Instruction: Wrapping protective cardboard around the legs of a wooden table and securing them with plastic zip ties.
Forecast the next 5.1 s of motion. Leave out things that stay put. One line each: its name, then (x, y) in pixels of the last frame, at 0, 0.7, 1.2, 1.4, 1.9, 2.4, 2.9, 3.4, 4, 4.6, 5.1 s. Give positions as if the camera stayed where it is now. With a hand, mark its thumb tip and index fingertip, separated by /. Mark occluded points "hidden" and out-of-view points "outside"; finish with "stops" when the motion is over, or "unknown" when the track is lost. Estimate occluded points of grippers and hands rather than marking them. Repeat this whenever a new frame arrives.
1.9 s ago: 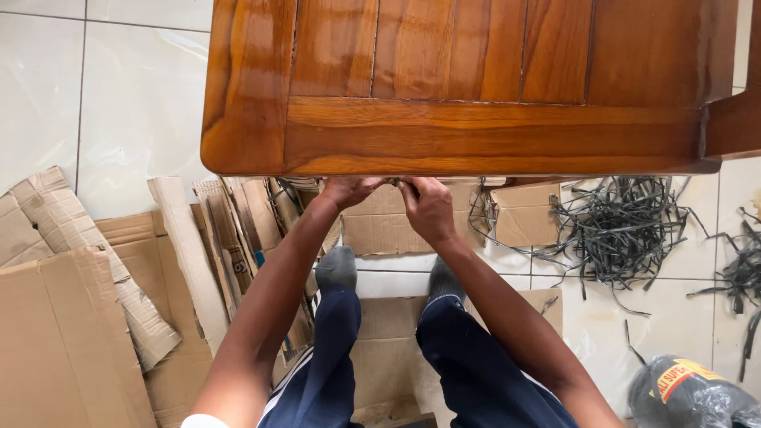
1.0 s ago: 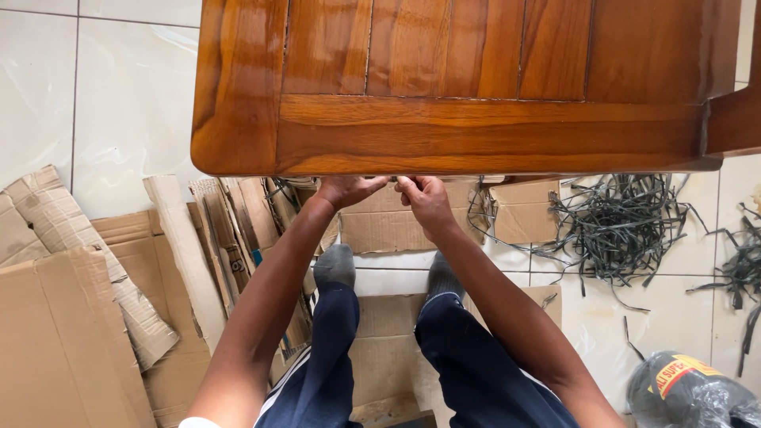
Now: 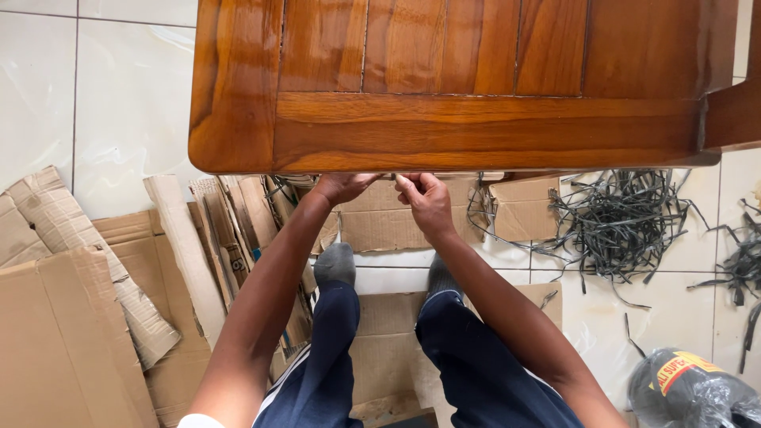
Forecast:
black plastic tie: (391, 177) (396, 183) (390, 178) (389, 178) (390, 178) (390, 177) (392, 177) (389, 179) (388, 180) (395, 185) (396, 192)
right hand: (402, 178)/(399, 178) (398, 193)/(396, 195) (396, 180)/(390, 175) (390, 181)/(390, 176) (397, 177)/(395, 175) (397, 174)/(398, 175) (395, 178)/(397, 173) (394, 178)/(390, 179) (393, 181)/(390, 181) (396, 195)/(397, 193) (397, 208)/(399, 209)

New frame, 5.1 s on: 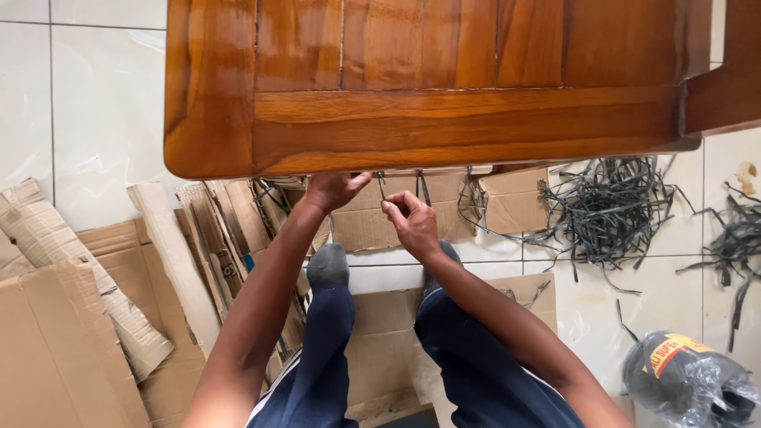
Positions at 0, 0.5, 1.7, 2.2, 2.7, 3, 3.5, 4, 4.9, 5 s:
black plastic tie: (382, 185) (375, 166) stops
black plastic tie: hidden hidden (438, 214) (406, 227) (366, 220) (373, 244) (347, 209) (350, 206) (335, 191) (334, 191)
left hand: (371, 176)/(363, 164) (377, 182)/(383, 170) (409, 232)/(410, 220) (403, 223)/(403, 227) (349, 179)/(343, 181) (335, 166)/(334, 157) (352, 181)/(347, 176) (354, 163)/(353, 168) (324, 174)/(320, 167) (324, 173)/(318, 166)
right hand: (385, 203)/(387, 204) (450, 224)/(452, 220) (443, 237)/(445, 221) (412, 242)/(417, 238) (378, 246)/(379, 246) (368, 244)/(366, 246) (346, 185)/(341, 181) (348, 180)/(345, 185) (336, 204)/(335, 197) (335, 209)/(333, 203)

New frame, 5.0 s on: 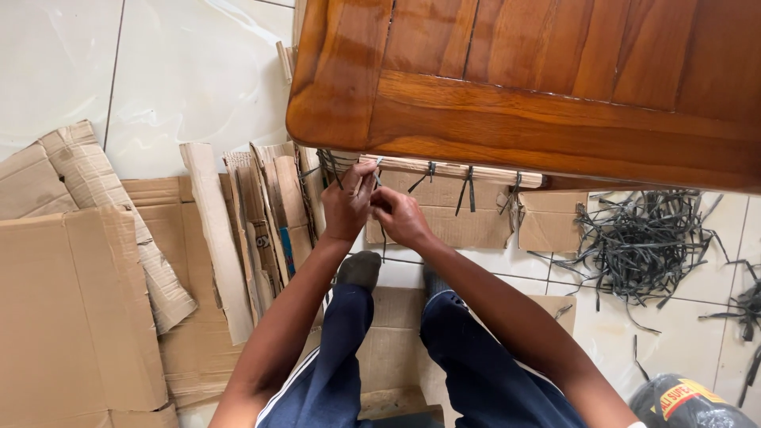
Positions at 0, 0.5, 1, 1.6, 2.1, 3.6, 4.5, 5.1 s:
black plastic tie: (377, 190) (374, 191) (379, 171) (386, 177) (387, 175) (378, 170) (379, 168) (381, 164)
left hand: (373, 172)/(370, 165) (371, 175)/(370, 167) (377, 181)/(377, 174) (379, 180)/(376, 176) (385, 174)/(381, 169) (377, 178)/(376, 177) (377, 189)/(372, 190) (385, 177)/(381, 173)
right hand: (372, 208)/(370, 202) (383, 216)/(370, 203) (397, 150)/(396, 139) (396, 168)/(395, 174) (380, 179)/(375, 180) (388, 182)/(384, 186) (387, 167)/(384, 168) (391, 170)/(384, 162)

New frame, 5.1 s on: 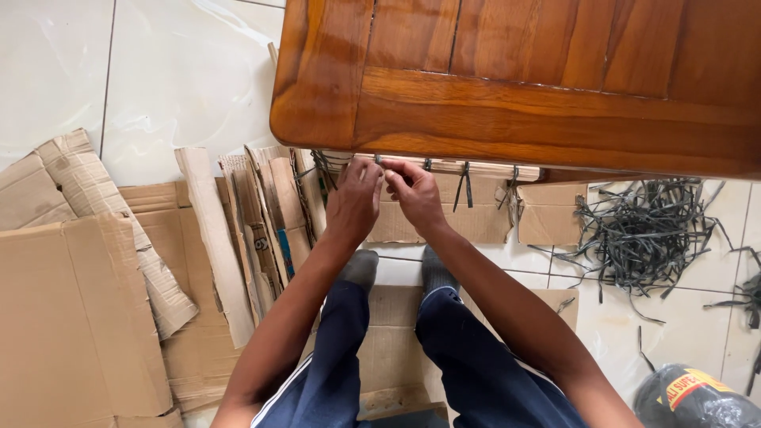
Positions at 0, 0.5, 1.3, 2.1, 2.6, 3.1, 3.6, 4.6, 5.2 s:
left hand: (382, 179)/(378, 175) (375, 174)/(376, 147) (375, 169)/(375, 155) (378, 169)/(375, 160) (375, 166)/(369, 148) (378, 157)/(372, 148) (377, 165)/(368, 154) (373, 164)/(373, 155) (376, 163)/(375, 157)
right hand: (388, 171)/(381, 164) (383, 169)/(381, 162) (385, 163)/(387, 158) (387, 166)/(382, 166) (381, 178)/(383, 179) (379, 186)/(379, 186) (380, 185)/(377, 187) (376, 179)/(379, 166) (384, 175)/(382, 166)

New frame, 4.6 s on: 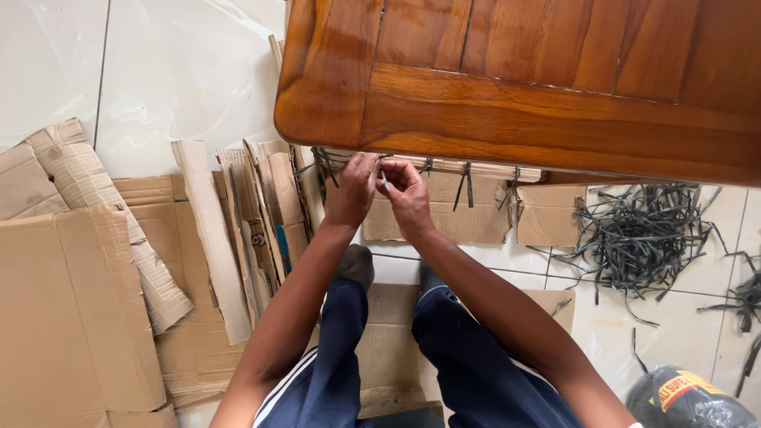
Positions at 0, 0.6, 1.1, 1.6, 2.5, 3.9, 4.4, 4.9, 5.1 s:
black plastic tie: (382, 163) (381, 164) (378, 162) (374, 158) (372, 155) (369, 156) (374, 161) (610, 235) (610, 235)
left hand: (378, 164)/(378, 156) (381, 163)/(380, 157) (382, 164)/(380, 159) (380, 167)/(376, 161) (375, 171)/(376, 159) (378, 170)/(375, 157) (376, 167)/(373, 153) (376, 168)/(380, 150) (377, 169)/(388, 139)
right hand: (379, 179)/(383, 166) (389, 175)/(387, 167) (389, 170)/(388, 162) (385, 162)/(393, 158) (384, 169)/(386, 161) (383, 173)/(384, 168) (383, 187)/(388, 187) (390, 229)/(392, 227) (405, 246)/(408, 244)

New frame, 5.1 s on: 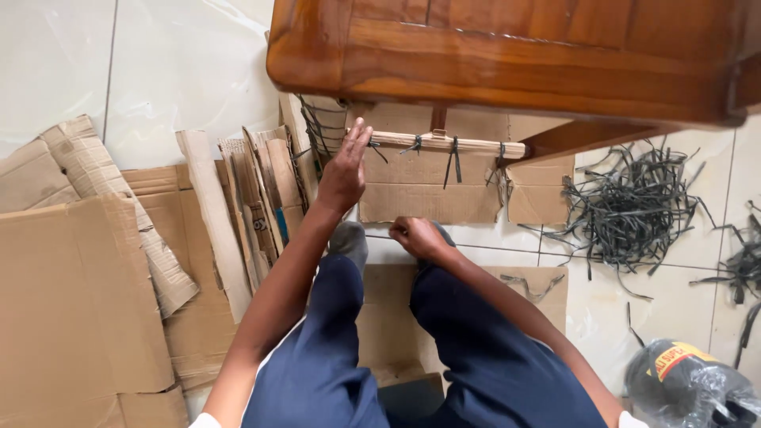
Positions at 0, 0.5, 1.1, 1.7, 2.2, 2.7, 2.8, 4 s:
glossy wooden chair: (505, 38) (505, 38) (505, 38) (505, 38) outside outside outside outside
left hand: (360, 157)/(369, 128) (361, 175)/(373, 148) (421, 106)/(416, 72) (457, 15)/(396, 48) (469, 47)/(437, 22) (453, 38)/outside (454, 26)/outside outside
right hand: (392, 233)/(395, 231) (467, 234)/(466, 227) (542, 214)/(536, 217) outside outside outside outside (697, 127)/(723, 95)

